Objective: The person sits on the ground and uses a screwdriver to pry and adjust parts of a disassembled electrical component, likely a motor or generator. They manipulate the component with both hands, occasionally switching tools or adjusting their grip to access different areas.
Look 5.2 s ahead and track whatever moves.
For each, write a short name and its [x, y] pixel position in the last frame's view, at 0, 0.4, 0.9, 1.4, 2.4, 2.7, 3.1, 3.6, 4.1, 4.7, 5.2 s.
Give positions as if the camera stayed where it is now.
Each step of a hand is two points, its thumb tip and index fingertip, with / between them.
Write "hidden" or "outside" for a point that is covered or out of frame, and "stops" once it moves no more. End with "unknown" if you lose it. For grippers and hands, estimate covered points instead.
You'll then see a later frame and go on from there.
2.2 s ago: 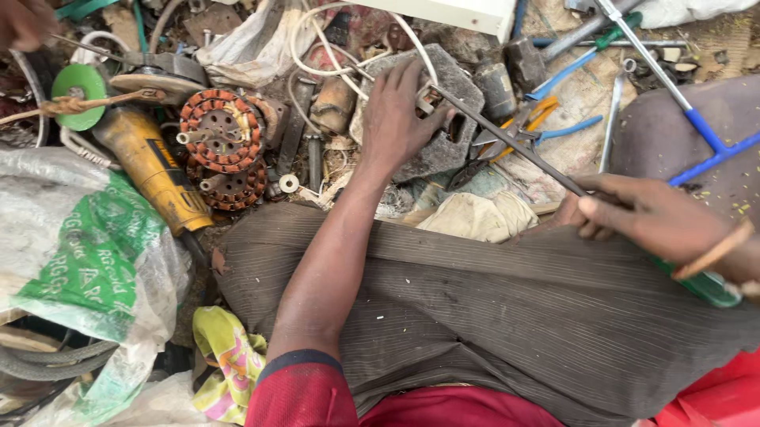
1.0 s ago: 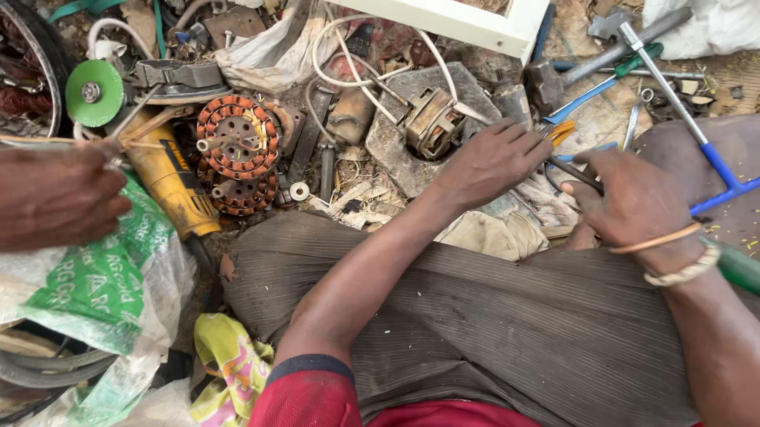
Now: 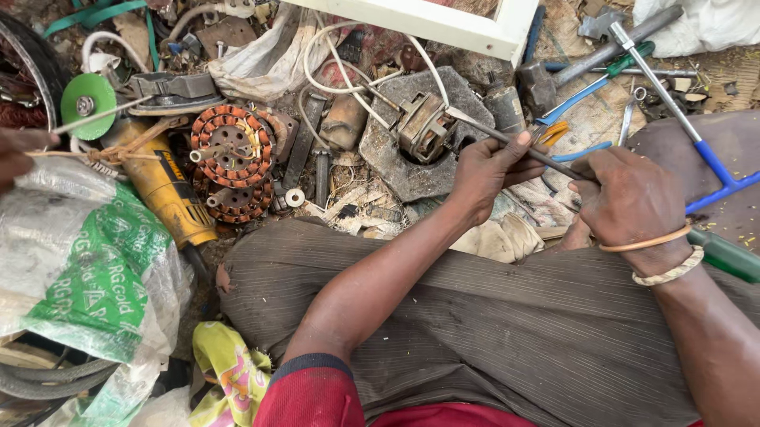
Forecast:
left hand: [527, 135]/[536, 144] [523, 137]/[532, 140] [518, 134]/[527, 141] [518, 134]/[528, 132] [515, 135]/[525, 129] [514, 130]/[523, 138] [519, 136]/[532, 129] [522, 136]/[532, 129] [521, 132]/[532, 128] [527, 136]/[536, 143] [523, 135]/[538, 134]
right hand: [577, 185]/[581, 169] [575, 184]/[576, 169] [573, 185]/[583, 173] [575, 182]/[581, 167] [572, 182]/[577, 165] [559, 184]/[573, 171] [578, 177]/[582, 177] [580, 178]/[585, 179] stops

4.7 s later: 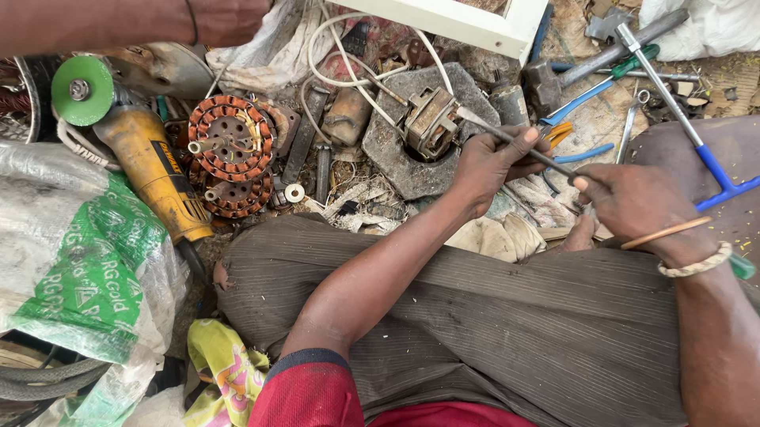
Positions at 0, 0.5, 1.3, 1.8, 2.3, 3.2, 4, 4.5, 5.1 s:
left hand: [530, 132]/[537, 139] [526, 130]/[540, 130] [526, 128]/[537, 137] [534, 129]/[545, 143] [531, 127]/[544, 138] [525, 130]/[536, 133] [511, 128]/[524, 118] [529, 135]/[540, 132] [528, 136]/[540, 131]
right hand: [580, 181]/[586, 181] [581, 180]/[586, 176] [564, 184]/[588, 170] [578, 172]/[586, 171] [568, 177]/[584, 166] [577, 176]/[583, 165] [574, 178]/[578, 170] [588, 183]/[591, 173] [585, 182]/[590, 172]

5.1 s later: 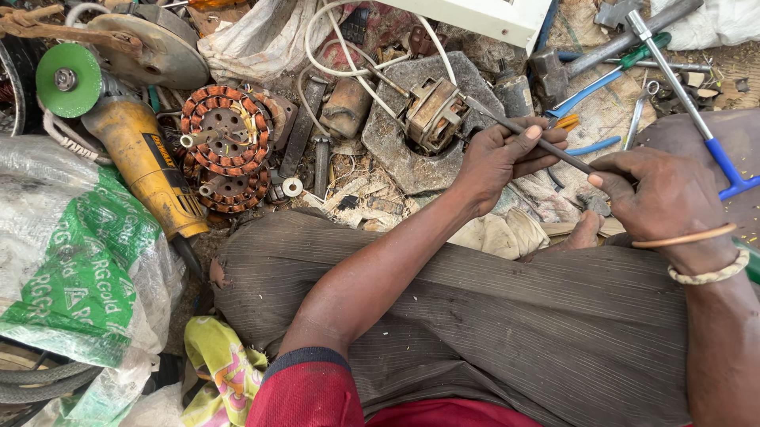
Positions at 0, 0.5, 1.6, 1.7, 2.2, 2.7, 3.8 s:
long green-handled screwdriver: [582, 166] [578, 166] [563, 171] [563, 180] [581, 183] [601, 185] [601, 185]
left hand: [535, 130]/[547, 124] [533, 132]/[543, 122] [537, 122]/[549, 137] [539, 125]/[553, 146] [474, 202]/[477, 181] [357, 183]/[375, 169] [352, 192]/[367, 175]
right hand: [593, 178]/[598, 167] [587, 177]/[595, 171] [575, 181]/[576, 169] [576, 192]/[576, 176] [502, 127]/[513, 115] [469, 96]/[477, 92] [465, 110]/[478, 102]

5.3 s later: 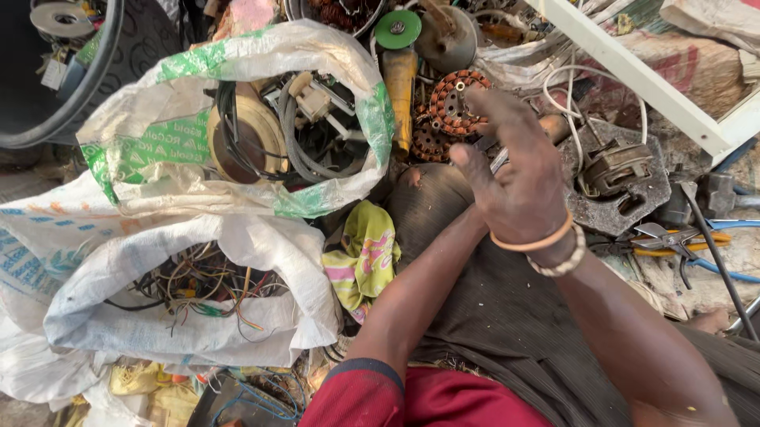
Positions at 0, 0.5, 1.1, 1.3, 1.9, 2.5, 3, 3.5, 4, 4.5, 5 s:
long green-handled screwdriver: [721, 263] [738, 264] [747, 225] outside [756, 266] [726, 251] [729, 234] [729, 229] [735, 265] [742, 301] outside
small electric motor: [616, 168] [616, 168] [619, 172] [629, 181] [626, 162] [605, 184] [612, 189] [629, 182] [629, 174] stops
round metal motor end cover: [622, 178] [622, 178] [622, 169] [621, 166] [621, 156] [603, 178] [610, 185] [629, 177] [596, 148] [601, 121] [623, 114]
cream plastic piece with green tip: hidden hidden hidden hidden [678, 198] [662, 204] [673, 193] [667, 214] [686, 211] stops
left hand: [550, 163]/[560, 160] [590, 194]/[587, 169] [623, 177]/[667, 177] [641, 183]/[684, 165] [623, 204]/[625, 131] [618, 219]/[616, 148] [604, 223]/[633, 159] [626, 221]/[644, 156] [608, 128]/[612, 140] [596, 90]/[619, 103] [624, 83]/[637, 96]
right hand: [456, 154]/[478, 109] [711, 292]/[733, 276] [719, 265]/[729, 244] outside outside [724, 264]/[739, 239] [711, 262]/[721, 240] [702, 262]/[715, 241] [715, 265]/[725, 245] outside [757, 285]/[758, 281]

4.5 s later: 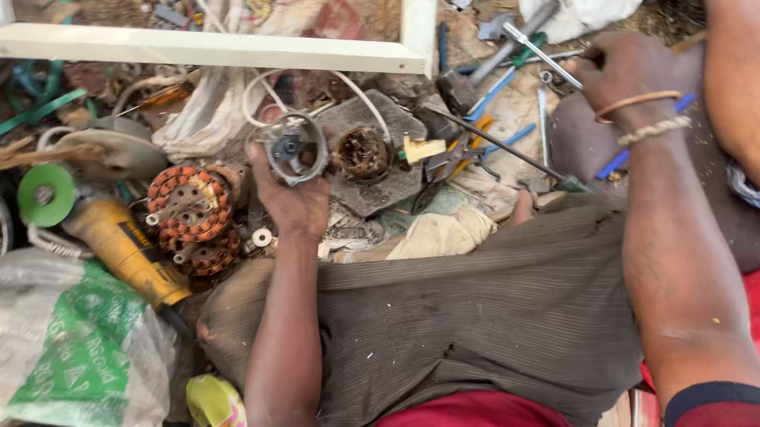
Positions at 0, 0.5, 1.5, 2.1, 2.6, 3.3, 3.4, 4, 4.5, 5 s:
long green-handled screwdriver: [522, 157] [551, 155] hidden [539, 147] stops
round metal motor end cover: [293, 147] [298, 132] outside [20, 233] [49, 204] outside [11, 263] [120, 239] [122, 192] [229, 199]
orange-handled screwdriver: [152, 101] [152, 101] [152, 101] [152, 101] [152, 101] hidden hidden hidden hidden [302, 144]
yellow-handled pliers: [461, 154] [461, 154] [461, 154] [461, 154] [455, 164] [466, 220] stops
blue-handled cutters: [489, 145] [489, 145] [489, 145] [489, 145] [521, 117] [526, 155] [526, 162] [532, 207] stops
left hand: [249, 149]/[289, 120] [256, 131]/[290, 108] outside outside/[23, 201] [22, 260]/[55, 181] outside outside [68, 281]/[97, 207] [98, 227]/[111, 159] [186, 214]/[229, 178]
right hand: [567, 65]/[582, 65] [525, 121]/[524, 112] [389, 258]/[372, 245] [502, 176]/[492, 147] [508, 177]/[496, 164] [499, 195]/[508, 164] [499, 193]/[506, 160] [450, 137]/[457, 115] [139, 104]/[135, 94] [342, 167]/[326, 139]

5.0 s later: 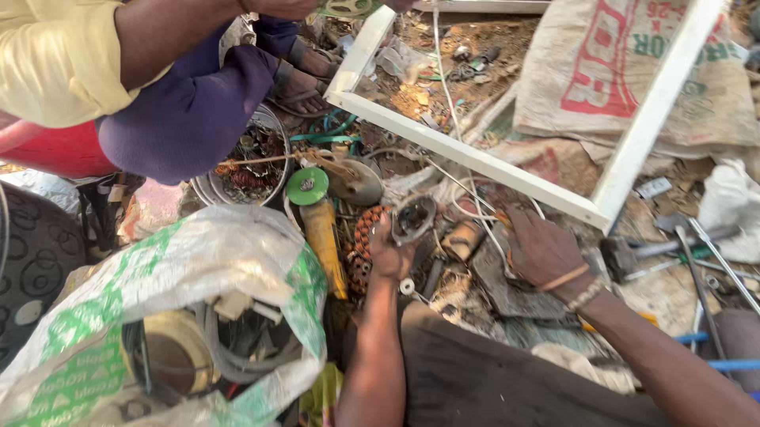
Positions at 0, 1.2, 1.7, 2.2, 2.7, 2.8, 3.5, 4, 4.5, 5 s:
round metal motor end cover: [412, 219] [445, 272] [447, 269] [453, 273] [454, 277] [451, 275] [443, 267] [447, 267] stops
orange-handled screwdriver: [487, 206] [565, 365] [555, 351] [557, 349] [572, 361] [578, 369] [553, 357] [556, 350] [562, 362] [578, 374]
left hand: [383, 215]/[419, 205] [418, 261]/[457, 251] [423, 260]/[462, 250] [437, 264]/[464, 251] [436, 266]/[465, 255] [434, 266]/[464, 255] [417, 260]/[456, 248] [425, 262]/[462, 248] stops
right hand: [508, 236]/[506, 211] [564, 341]/[566, 323] [566, 330]/[565, 334] [568, 324]/[558, 336] [559, 341]/[569, 324] [562, 343]/[578, 323] [556, 337]/[561, 324] [562, 332]/[561, 327] [561, 342]/[564, 329] [575, 340]/[595, 328]

